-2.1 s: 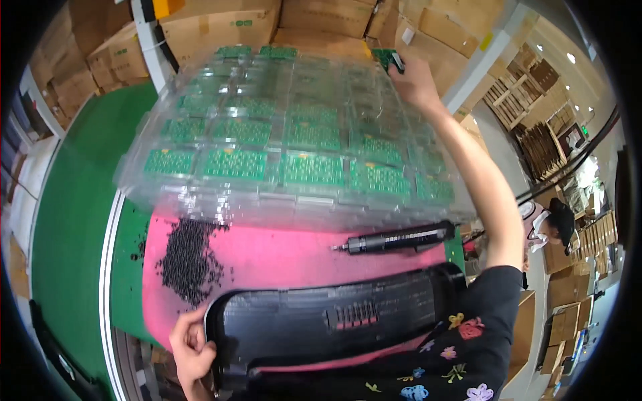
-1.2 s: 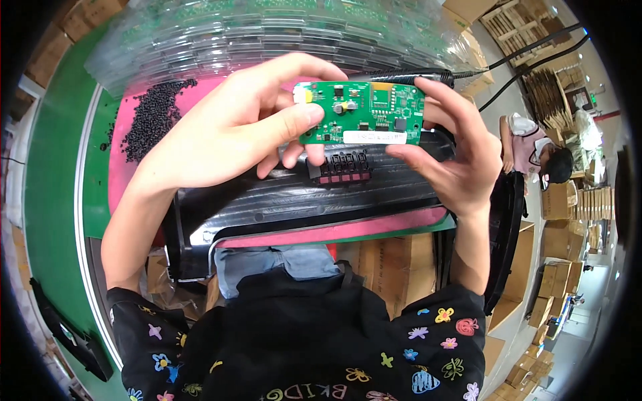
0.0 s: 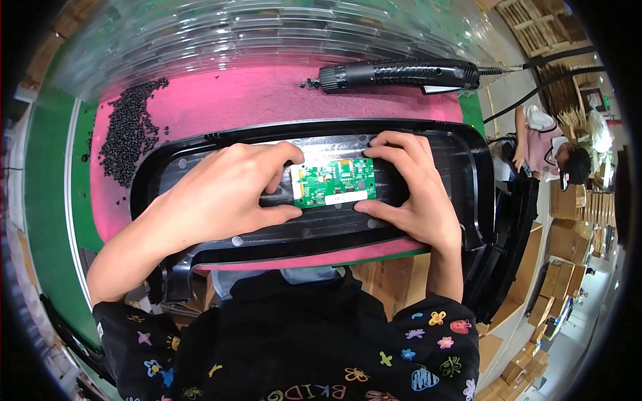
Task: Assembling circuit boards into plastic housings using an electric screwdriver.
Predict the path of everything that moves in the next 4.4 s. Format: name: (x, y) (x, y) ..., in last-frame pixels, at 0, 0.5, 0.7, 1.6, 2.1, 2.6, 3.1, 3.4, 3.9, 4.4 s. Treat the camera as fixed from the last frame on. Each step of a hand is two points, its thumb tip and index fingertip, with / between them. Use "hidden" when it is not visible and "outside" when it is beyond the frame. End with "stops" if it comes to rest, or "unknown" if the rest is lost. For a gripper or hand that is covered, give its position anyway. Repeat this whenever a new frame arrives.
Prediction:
black electric screwdriver: (396, 75) (400, 69) (400, 43) (449, 177) (468, 221) (442, 258) (447, 281) (436, 293) (494, 206) (480, 148)
left hand: (284, 210)/(298, 161) (290, 199)/(291, 156) (293, 189)/(291, 154) (301, 193)/(301, 176) (291, 160)/(298, 153) (307, 192)/(309, 178) (306, 203)/(308, 188) (306, 212)/(309, 192) (291, 180)/(293, 171) (297, 210)/(295, 193)
right hand: (367, 204)/(375, 153) (451, 79)/(475, 57) (405, 36)/(420, 20) (579, 190)/(507, 96) (591, 277)/(573, 181) (559, 342)/(568, 226) (541, 351)/(560, 261) (534, 358)/(558, 271) (592, 296)/(575, 157) (555, 156)/(477, 93)

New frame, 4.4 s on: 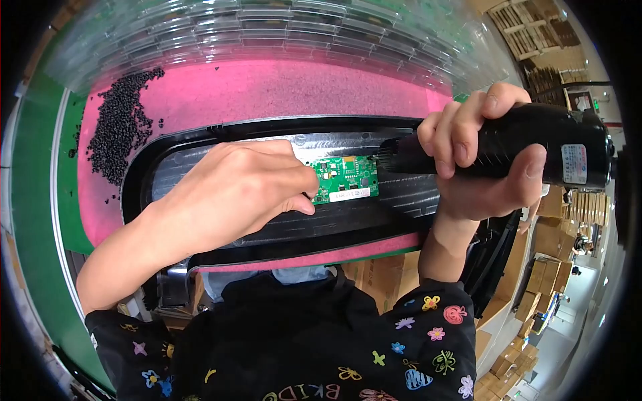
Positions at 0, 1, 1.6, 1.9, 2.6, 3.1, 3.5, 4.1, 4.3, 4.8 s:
black electric screwdriver: (494, 148) (467, 220) (453, 224) (449, 229) (376, 266) (376, 275) (464, 230) (415, 162) (405, 156) (392, 143)
left hand: (301, 207)/(300, 189) (313, 204)/(310, 186) (309, 197)/(302, 175) (313, 205)/(309, 185) (302, 160)/(291, 148) (286, 169)/(287, 155) (299, 165)/(304, 151) (290, 125)/(258, 132) (296, 144)/(277, 135) (285, 159)/(281, 139)
right hand: (556, 158)/(487, 98) (560, 288)/(549, 205) (540, 314)/(535, 218) (533, 320)/(530, 228) (417, 380)/(379, 214) (479, 364)/(407, 160) unknown

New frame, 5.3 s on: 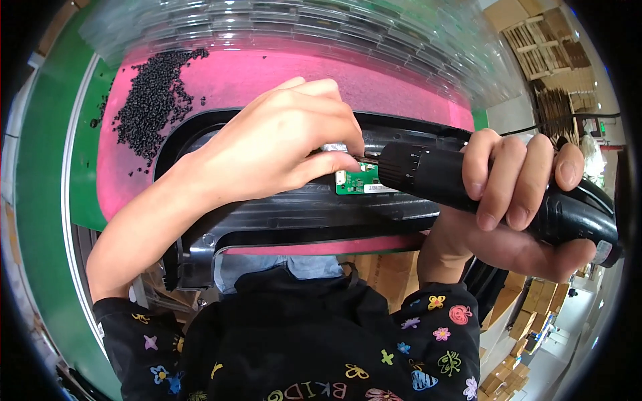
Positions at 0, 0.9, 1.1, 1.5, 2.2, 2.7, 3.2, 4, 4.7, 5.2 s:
green circuit board: (367, 177) (367, 177) (367, 177) (367, 177) (367, 177) (367, 177) (396, 202) hidden hidden hidden
black plastic housing: (336, 182) (336, 182) (336, 182) (336, 182) (336, 182) (340, 180) (361, 200) (18, 247) hidden hidden
black electric screwdriver: (497, 192) (511, 188) (507, 175) (545, 225) hidden hidden hidden hidden hidden hidden
left hand: (343, 169)/(346, 144) (226, 44)/outside (143, 68)/outside unknown
right hand: (584, 282)/(571, 169) (544, 207)/(496, 148) (537, 186)/(490, 133) (487, 229)/(474, 185) unknown

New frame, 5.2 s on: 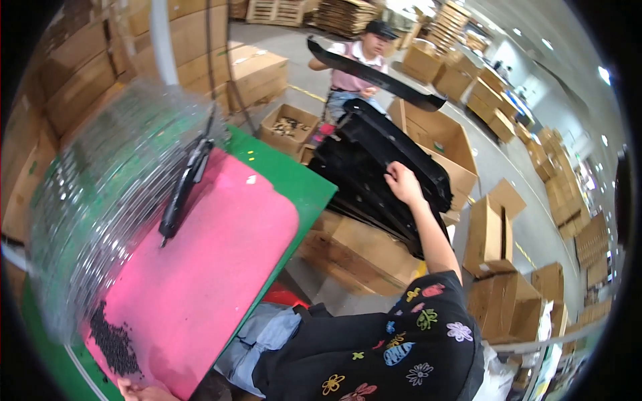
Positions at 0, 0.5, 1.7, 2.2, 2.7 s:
black plastic housing: (396, 150) (401, 143) (162, 315) (188, 295) (181, 307)
left hand: outside/(127, 394) (155, 382)/(145, 374) (166, 379)/(138, 362) (163, 367)/(139, 353) (159, 366)/(136, 352)
right hand: (386, 178)/(390, 171) (398, 181)/(400, 167) (43, 174)/(32, 162) unknown

